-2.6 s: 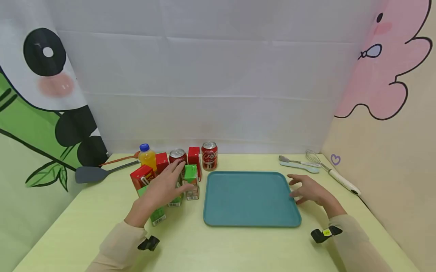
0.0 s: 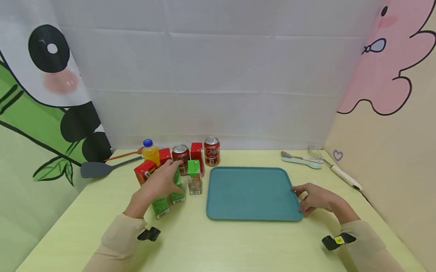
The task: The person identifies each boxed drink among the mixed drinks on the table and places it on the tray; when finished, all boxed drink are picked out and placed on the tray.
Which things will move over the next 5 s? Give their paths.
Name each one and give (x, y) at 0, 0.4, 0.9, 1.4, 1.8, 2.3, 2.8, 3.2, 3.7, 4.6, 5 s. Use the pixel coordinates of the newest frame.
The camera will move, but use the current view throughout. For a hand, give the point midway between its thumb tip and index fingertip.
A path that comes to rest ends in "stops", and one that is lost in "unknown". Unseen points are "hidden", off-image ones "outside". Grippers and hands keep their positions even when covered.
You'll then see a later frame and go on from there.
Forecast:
green drink carton: (177, 187) (180, 183) (195, 185) (220, 191) (224, 191) (223, 190) (230, 184) (239, 176) (251, 170) (261, 166) (263, 166)
left hand: (178, 176) (181, 172) (196, 176) (222, 182) (223, 179) (214, 190) (222, 183) (231, 175) (242, 168) (252, 164) (253, 164)

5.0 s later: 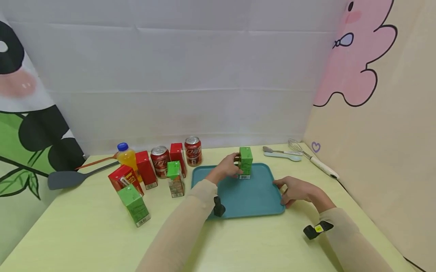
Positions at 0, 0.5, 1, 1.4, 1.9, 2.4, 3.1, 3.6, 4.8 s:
left hand: (236, 162) (234, 162) (226, 166) (206, 173) (179, 161) (173, 164) (168, 171) stops

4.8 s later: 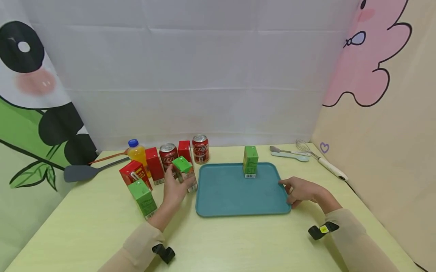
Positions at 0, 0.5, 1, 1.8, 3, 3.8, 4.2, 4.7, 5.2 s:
green and brown drink carton: (185, 173) (193, 173) (207, 180) (209, 181) (230, 165) (234, 162) stops
left hand: (177, 170) (185, 168) (200, 174) (202, 175) (224, 161) (227, 158) (228, 158) (227, 159) (223, 161)

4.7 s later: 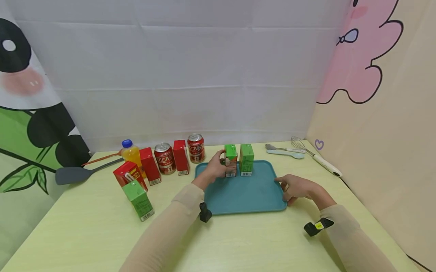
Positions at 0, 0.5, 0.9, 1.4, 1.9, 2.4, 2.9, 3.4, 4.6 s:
left hand: (223, 158) (219, 160) (216, 162) (201, 164) (184, 160) (166, 162) (147, 164) (148, 170) (147, 185)

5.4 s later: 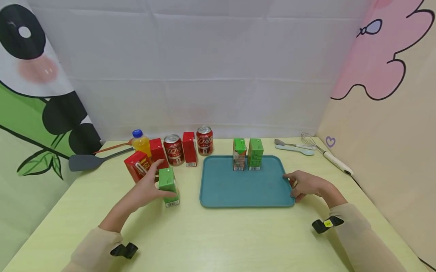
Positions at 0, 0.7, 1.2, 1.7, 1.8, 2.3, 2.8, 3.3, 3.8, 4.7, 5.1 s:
green drink carton: (169, 187) (172, 186) (177, 185) (178, 185) (179, 184) (193, 175) (213, 172) (217, 171) (218, 167) (224, 158) (225, 156)
left hand: (165, 174) (165, 185) (170, 183) (170, 182) (172, 181) (186, 174) (205, 172) (211, 177) (213, 168) (218, 159) (218, 157)

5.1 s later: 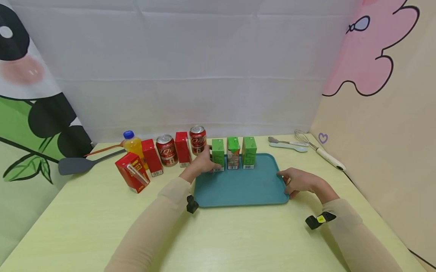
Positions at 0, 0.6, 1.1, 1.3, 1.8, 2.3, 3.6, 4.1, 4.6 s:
left hand: (212, 157) (212, 155) (211, 155) (211, 155) (211, 155) (211, 155) (209, 155) (201, 159) (180, 139)

